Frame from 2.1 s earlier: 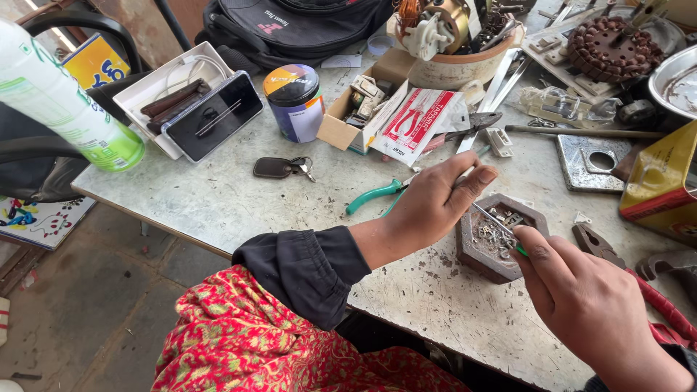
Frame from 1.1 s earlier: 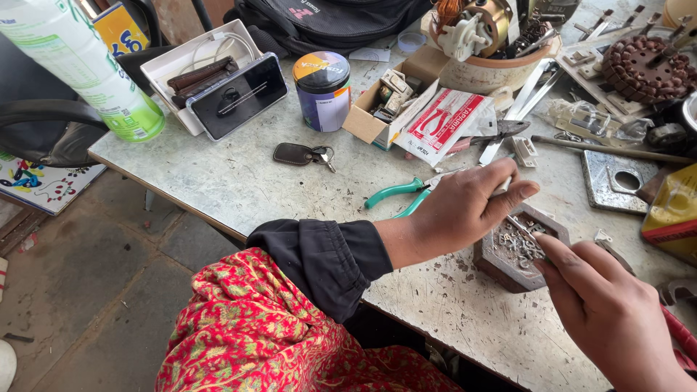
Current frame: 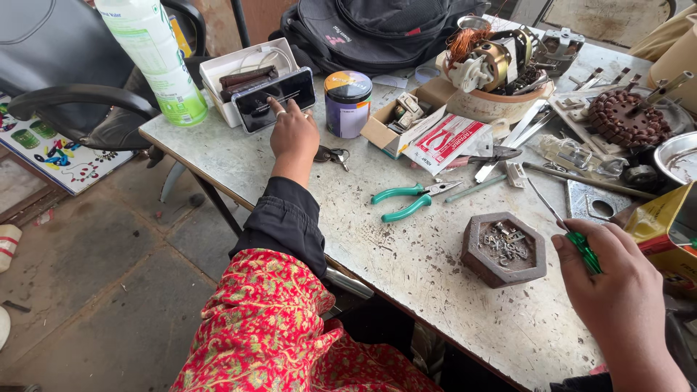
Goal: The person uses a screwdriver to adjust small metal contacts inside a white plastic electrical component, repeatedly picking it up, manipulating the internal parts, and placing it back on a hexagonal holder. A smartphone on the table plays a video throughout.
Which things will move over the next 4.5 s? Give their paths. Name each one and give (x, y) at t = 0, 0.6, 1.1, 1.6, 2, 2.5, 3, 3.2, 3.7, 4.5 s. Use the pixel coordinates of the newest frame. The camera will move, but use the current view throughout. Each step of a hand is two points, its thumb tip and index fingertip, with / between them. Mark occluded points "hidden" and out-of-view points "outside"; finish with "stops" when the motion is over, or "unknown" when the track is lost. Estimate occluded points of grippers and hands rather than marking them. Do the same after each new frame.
green-handled screwdriver: (571, 233) (565, 233) (564, 233) (560, 232) stops
left hand: (309, 112)/(287, 101) (323, 125)/(310, 116) (318, 128)/(308, 116) (313, 122)/(301, 99) (297, 130)/(278, 97) (285, 129)/(253, 98) (292, 129)/(258, 103) stops

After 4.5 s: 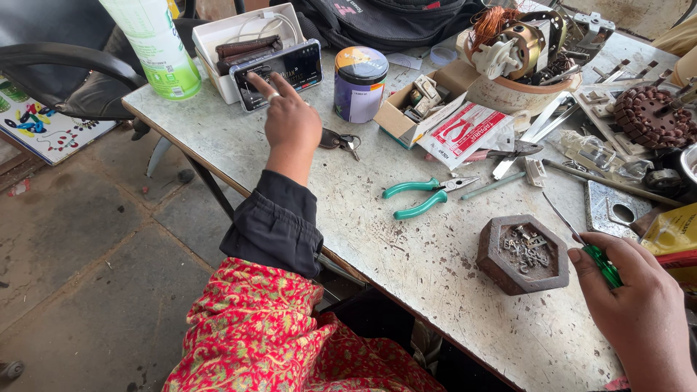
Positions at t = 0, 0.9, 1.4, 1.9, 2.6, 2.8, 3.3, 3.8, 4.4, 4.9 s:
small white plastic switch: hidden hidden hidden (285, 85) (291, 109) (292, 115) hidden hidden hidden hidden
left hand: (304, 107)/(269, 74) (311, 113)/(291, 76) (319, 105)/(316, 90) (293, 88)/(278, 68) (291, 120)/(274, 82) (289, 121)/(271, 82) (311, 130)/(275, 111) (309, 128)/(270, 113) (309, 129)/(272, 113) (308, 130)/(290, 118)

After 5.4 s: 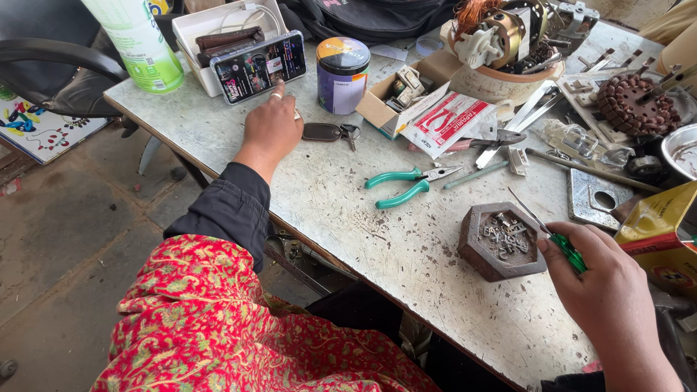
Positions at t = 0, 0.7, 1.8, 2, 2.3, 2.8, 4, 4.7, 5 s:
green-handled screwdriver: (552, 235) (554, 237) (554, 237) (555, 238) (562, 238) (556, 236) (525, 250) (519, 241) (520, 243)
small white plastic switch: hidden hidden (271, 100) (271, 98) (326, 108) (491, 157) (516, 190) (510, 200) (511, 200)
left hand: (296, 115)/(288, 103) (291, 117)/(273, 101) (270, 96)/(246, 66) (269, 94)/(247, 67) (333, 104)/(331, 88) (507, 105)/(513, 151) (533, 165)/(517, 194) (526, 171)/(512, 204) (528, 170)/(515, 205)
right hand: (542, 242)/(553, 230) (543, 246)/(555, 232) (543, 247)/(556, 232) (545, 246)/(558, 232) (551, 244)/(562, 227) (550, 247)/(550, 229) (529, 258)/(512, 246) (521, 276)/(531, 235) (523, 265)/(523, 233)

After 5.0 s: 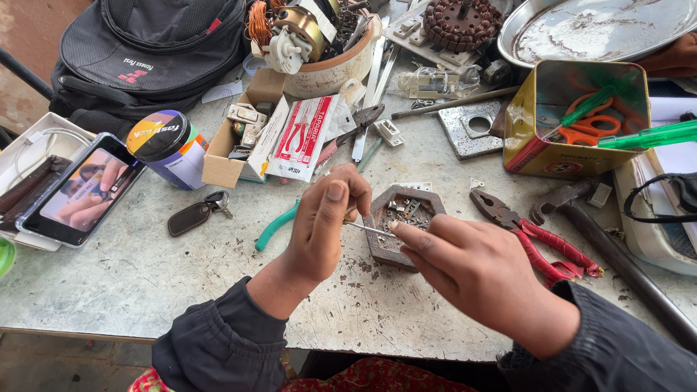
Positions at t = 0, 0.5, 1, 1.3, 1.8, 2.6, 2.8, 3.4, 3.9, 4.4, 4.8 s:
green-handled screwdriver: (396, 236) (410, 249) (407, 257) (404, 258) (395, 245) (405, 245) (393, 242) (428, 230) (421, 238) (418, 246) (414, 246)
small white plastic switch: (348, 216) (319, 202) (334, 209) (335, 212) hidden hidden hidden hidden (330, 207) (333, 207) (338, 209)
left hand: (337, 184)/(363, 211) (291, 152)/(331, 195) (316, 165)/(364, 201) (321, 182)/(364, 204) (340, 192)/(369, 211) (350, 194)/(380, 207) (348, 193)/(379, 206) (323, 157)/(358, 183) (319, 158)/(357, 197) (310, 153)/(355, 190) (318, 168)/(359, 196)
right hand: (411, 256)/(394, 225) (416, 265)/(397, 247) (413, 268)/(388, 249) (412, 270)/(389, 259) (409, 274)/(391, 242) (410, 263)/(396, 240) (423, 277)/(400, 238) (425, 242)/(425, 215) (430, 260)/(413, 227) (418, 266)/(403, 234) (414, 268)/(402, 236)

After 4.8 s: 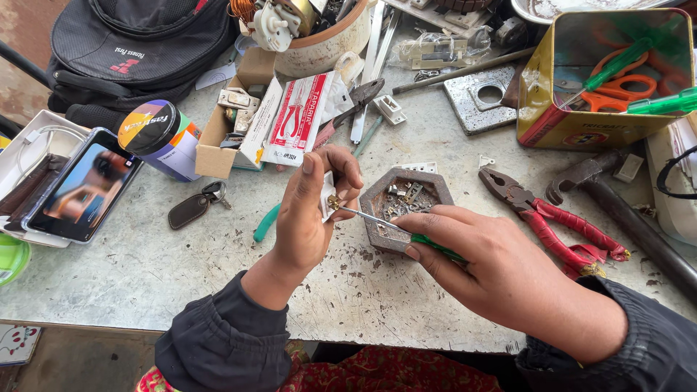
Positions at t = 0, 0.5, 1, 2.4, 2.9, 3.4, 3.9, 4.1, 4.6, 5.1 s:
green-handled screwdriver: (413, 235) (412, 240) (407, 257) (414, 248) (418, 243) (411, 243) (405, 262) (407, 259) (395, 232) (430, 220)
small white plastic switch: (329, 198) (335, 205) hidden (335, 222) hidden hidden hidden hidden hidden (348, 187)
left hand: (303, 155)/(352, 183) (314, 184)/(357, 194) (333, 201)/(365, 218) (322, 199)/(359, 208) (338, 187)/(367, 197) (346, 179)/(360, 207) (334, 205)/(348, 228) (339, 202)/(352, 224) (357, 181)/(367, 209) (339, 162)/(355, 143)
right hand: (414, 258)/(400, 224) (414, 258)/(397, 233) (414, 279)/(392, 249) (434, 286)/(395, 237) (440, 282)/(404, 226) (412, 266)/(400, 235) (416, 260)/(383, 275) (406, 269)/(386, 259) (442, 269)/(400, 216) (424, 239)/(413, 210)

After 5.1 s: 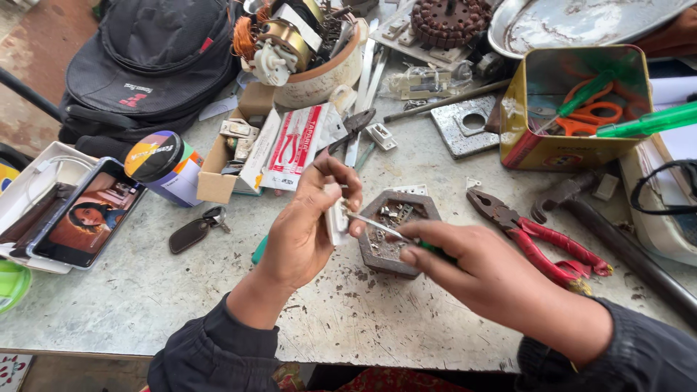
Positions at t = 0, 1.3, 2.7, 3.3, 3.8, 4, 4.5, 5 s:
green-handled screwdriver: (414, 242) (408, 247) (401, 262) (401, 266) (396, 271) (396, 273) (380, 259) (453, 168)
small white plastic switch: (337, 212) (367, 256) (319, 211) (312, 220) (317, 237) (325, 233) (343, 224) (357, 217)
left hand: (327, 189)/(342, 171) (329, 186)/(403, 186) (294, 176)/(333, 187) (296, 197)/(329, 203) (313, 221)/(351, 212) (322, 224)/(365, 195) (332, 222)/(371, 188) (351, 188)/(361, 174)
right hand: (408, 260)/(398, 233) (399, 262)/(385, 237) (405, 260)/(379, 257) (407, 264)/(378, 264) (398, 279)/(371, 269) (402, 281)/(369, 265) (402, 289)/(373, 245) (461, 186)/(451, 142)

